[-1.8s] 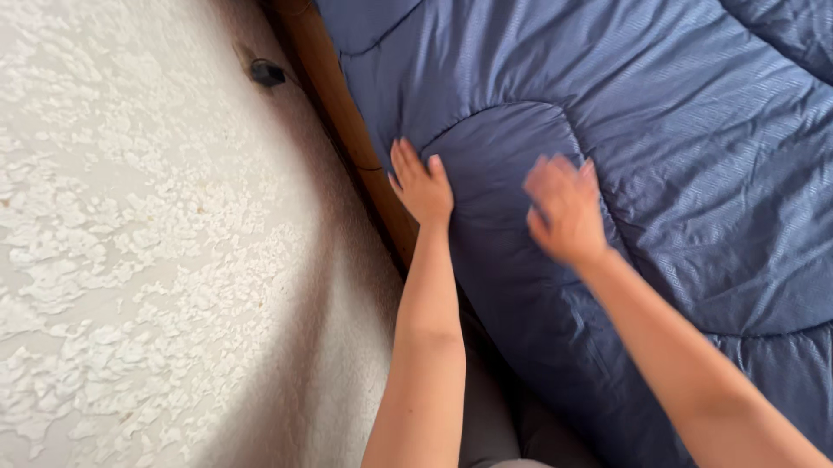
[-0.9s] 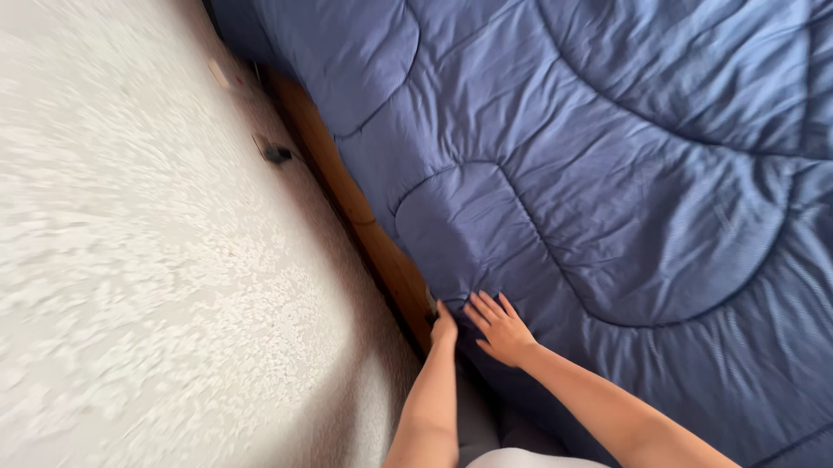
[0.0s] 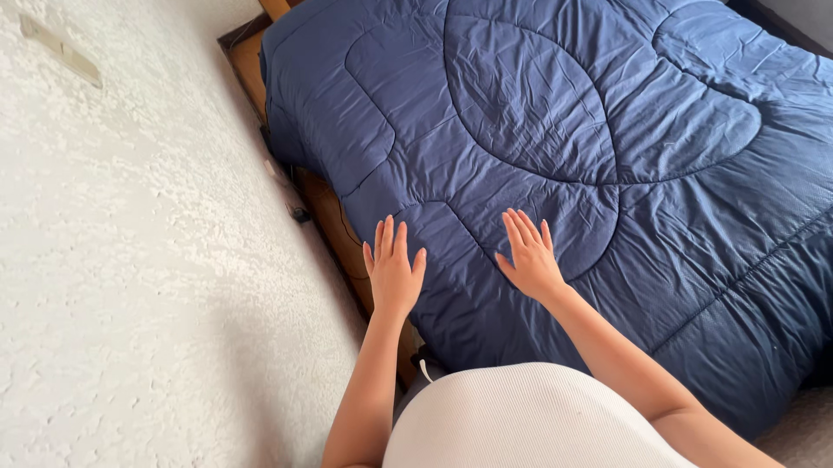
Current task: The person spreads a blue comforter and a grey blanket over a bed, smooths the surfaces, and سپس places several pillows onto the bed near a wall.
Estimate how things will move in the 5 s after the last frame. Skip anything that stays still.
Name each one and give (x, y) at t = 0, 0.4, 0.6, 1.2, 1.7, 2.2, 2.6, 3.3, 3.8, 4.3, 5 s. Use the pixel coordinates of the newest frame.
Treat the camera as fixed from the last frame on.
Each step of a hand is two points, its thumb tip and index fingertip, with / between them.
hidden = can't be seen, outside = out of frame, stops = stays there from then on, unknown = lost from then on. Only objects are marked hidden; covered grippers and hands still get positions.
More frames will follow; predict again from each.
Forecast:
blue quilted comforter: (560, 156) (560, 156) (560, 156) (560, 156) (560, 156) (560, 156) (560, 156) (560, 156) (560, 156) (355, 81) (342, 50)
left hand: (421, 251)/(401, 225) (422, 243)/(401, 206) (417, 190)/(403, 149) (390, 138)/(400, 92) (387, 137)/(387, 93) (350, 86)/(344, 40) (312, 24)/outside (296, 25)/(287, 8) (284, 99)/(279, 110) (285, 112)/(286, 129) (273, 47)/(290, 65)
right hand: (498, 256)/(508, 215) (481, 249)/(491, 205) (463, 209)/(477, 167) (413, 133)/(436, 93) (398, 133)/(411, 88) (371, 86)/(382, 43) (321, 28)/outside (293, 16)/outside (273, 48)/(263, 32) (274, 37)/(274, 24) (292, 39)/(291, 25)

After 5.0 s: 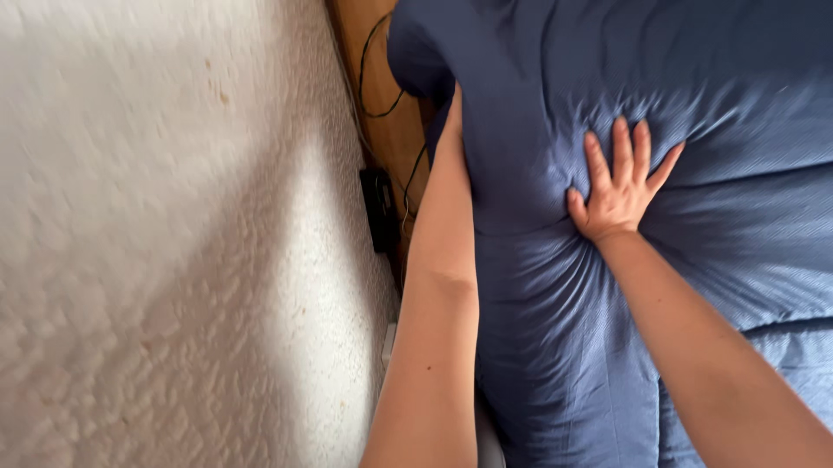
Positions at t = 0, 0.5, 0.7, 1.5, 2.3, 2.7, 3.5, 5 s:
blue quilted comforter: (651, 221) (707, 236) (829, 239) stops
left hand: (473, 57)/(484, 75) (505, 49)/(457, 44) (552, 145)/(527, 103) outside outside outside unknown
right hand: (566, 184)/(587, 135) (569, 198)/(587, 145) (568, 192)/(588, 136) outside outside unknown

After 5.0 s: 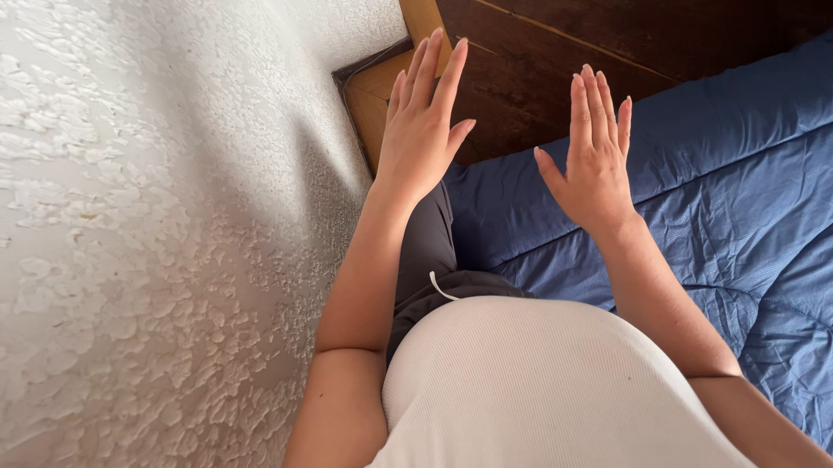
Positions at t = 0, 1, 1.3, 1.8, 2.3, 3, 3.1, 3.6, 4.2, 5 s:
left hand: (473, 120)/(461, 44) outside outside outside outside (827, 26)/outside (802, 67)/outside (705, 174)/(749, 184) (513, 226)/(533, 256) (734, 87)/(755, 110)
right hand: (542, 151)/(582, 79) outside outside outside outside (744, 90)/(795, 111) (713, 119)/(756, 144) (475, 215)/(451, 250) (436, 214)/(420, 219) (655, 176)/(678, 210)

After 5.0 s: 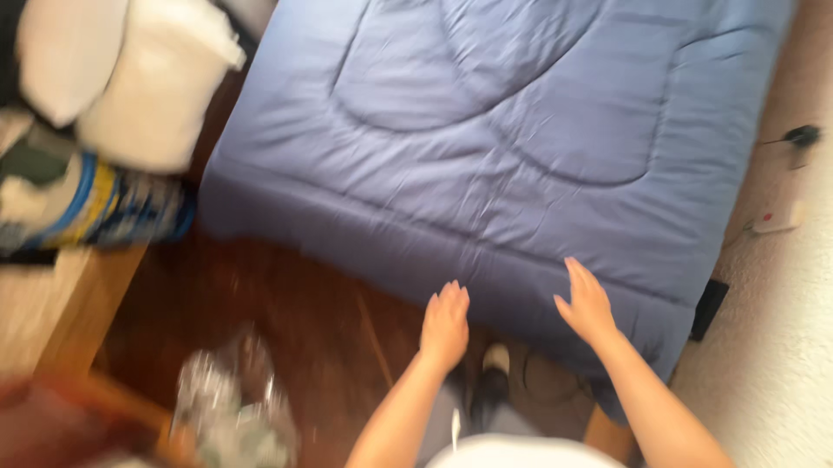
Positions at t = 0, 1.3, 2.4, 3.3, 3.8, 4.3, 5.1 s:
left hand: (459, 318)/(464, 291) (104, 235)/(108, 224) outside outside outside outside outside
right hand: (556, 296)/(569, 259) (179, 209)/(170, 178) (8, 74)/(12, 39) outside outside outside (95, 8)/(146, 24)

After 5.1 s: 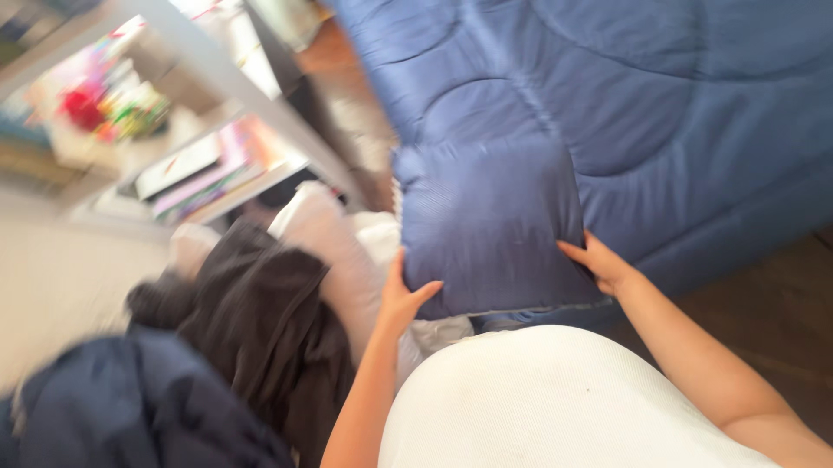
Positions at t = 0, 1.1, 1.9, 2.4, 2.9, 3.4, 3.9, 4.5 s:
blue and grey square cushion: (495, 227) (740, 59) stops
blue and grey square cushion: outside outside outside outside outside (412, 235) (557, 246) (804, 58)
left hand: (441, 284)/(402, 246) (488, 176)/(484, 133) outside outside outside (292, 297)/(271, 272) (484, 209)/(480, 192) (545, 213)/(549, 200)
right hand: (559, 245)/(559, 227) (497, 169)/(503, 103) outside outside outside (444, 97)/(422, 101) (626, 249)/(617, 239) (745, 150)/(754, 125)

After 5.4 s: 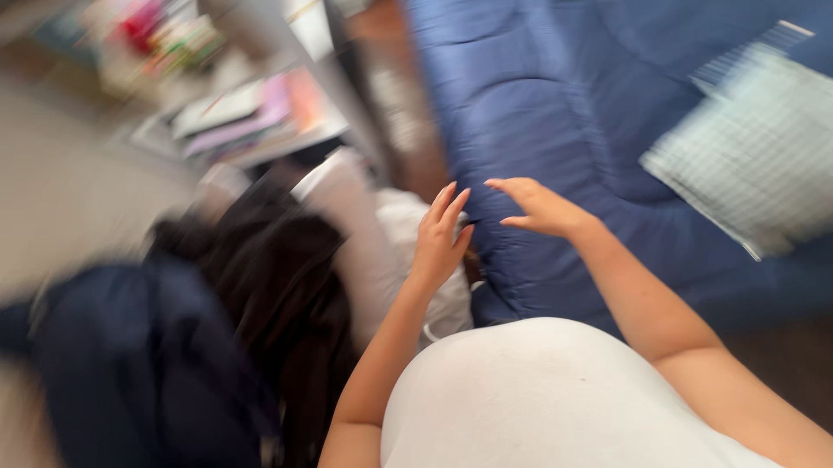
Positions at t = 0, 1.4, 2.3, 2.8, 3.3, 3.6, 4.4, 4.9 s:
navy pillow covers: (150, 364) (182, 404) (522, 86) (553, 121) stops
dark grey blanket: (280, 286) (280, 286) (280, 286) (280, 286) (280, 286) (239, 339) (198, 383) (205, 402)
white pillow: (219, 186) (219, 186) (219, 186) (219, 186) (219, 186) (219, 186) (219, 186) (223, 256)
left hand: (470, 226)/(467, 189) (252, 454)/outside (468, 101)/(408, 38) (462, 197)/(446, 134) (268, 297)/(204, 283) (228, 408)/(141, 441) (263, 357)/(204, 353) (244, 402)/(189, 402)
right hand: (505, 226)/(487, 184) (164, 367)/(137, 368) (574, 80)/(605, 41) (565, 230)/(576, 182) (342, 270)/(303, 227) (303, 299)/(253, 243) (249, 260)/(228, 249) (229, 254)/(253, 250)

